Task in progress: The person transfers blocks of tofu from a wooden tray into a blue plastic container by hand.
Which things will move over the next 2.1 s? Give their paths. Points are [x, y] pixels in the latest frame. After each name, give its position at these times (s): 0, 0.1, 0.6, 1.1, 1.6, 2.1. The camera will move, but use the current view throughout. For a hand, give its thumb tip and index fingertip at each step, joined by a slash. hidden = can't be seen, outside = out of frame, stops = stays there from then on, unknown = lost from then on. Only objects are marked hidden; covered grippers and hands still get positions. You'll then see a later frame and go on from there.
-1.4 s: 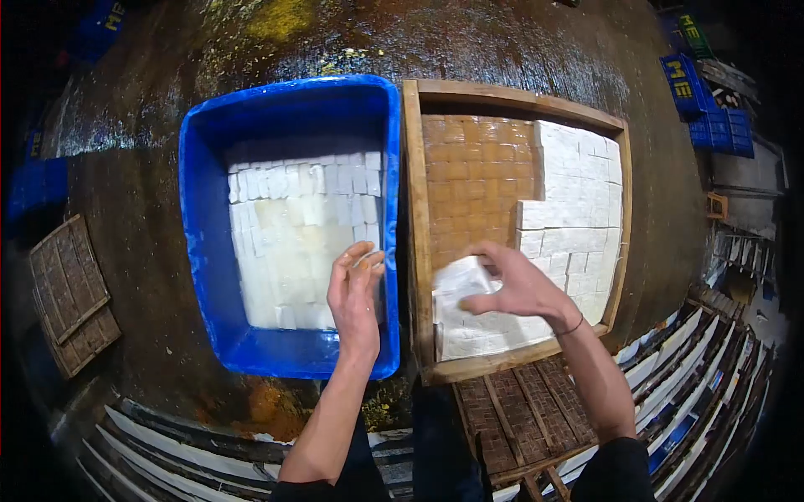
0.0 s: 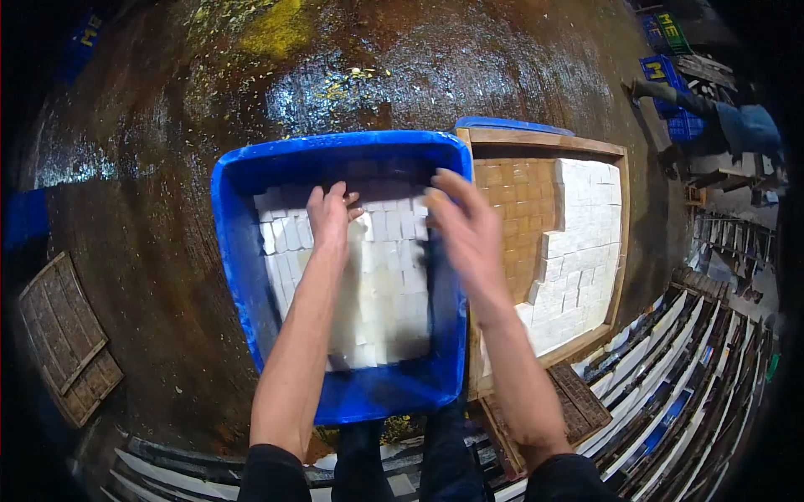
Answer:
white tofu block: [554, 245] [554, 247] [555, 259] [366, 224] hidden hidden
left hand: [339, 180]/[333, 184] [354, 177]/[344, 185] [384, 192]/[361, 185] [327, 213]/[318, 204] [344, 200]/[331, 201] [327, 213]/[313, 196]
right hand: [436, 192]/[443, 178] [516, 215]/[520, 193] [562, 258]/[556, 239] [377, 219]/[377, 202] [505, 260]/[504, 238] [556, 279]/[552, 264]

